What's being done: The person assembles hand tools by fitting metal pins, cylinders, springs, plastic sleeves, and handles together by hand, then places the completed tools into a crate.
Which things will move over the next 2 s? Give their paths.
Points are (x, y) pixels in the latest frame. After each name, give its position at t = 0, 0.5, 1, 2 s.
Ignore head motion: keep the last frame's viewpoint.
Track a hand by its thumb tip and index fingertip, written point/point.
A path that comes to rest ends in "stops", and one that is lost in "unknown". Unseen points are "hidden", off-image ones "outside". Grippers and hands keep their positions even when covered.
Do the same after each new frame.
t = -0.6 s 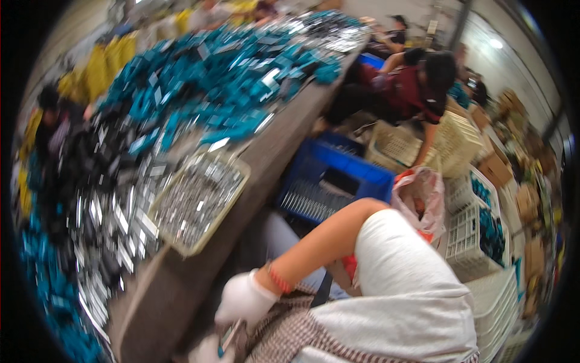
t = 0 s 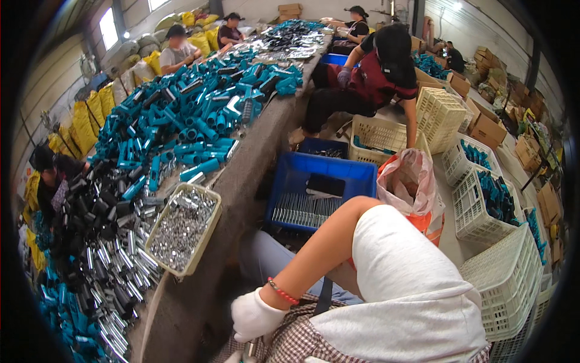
metal hand tool with teal handle: (251, 351) outside outside (319, 277)
left hand: (255, 358)/(248, 354) (265, 356)/(253, 351) (243, 347)/(239, 351) (257, 307)/(251, 288)
right hand: (267, 348)/(256, 331) (260, 343)/(256, 330) (262, 354)/(255, 337) (326, 283)/(327, 273)

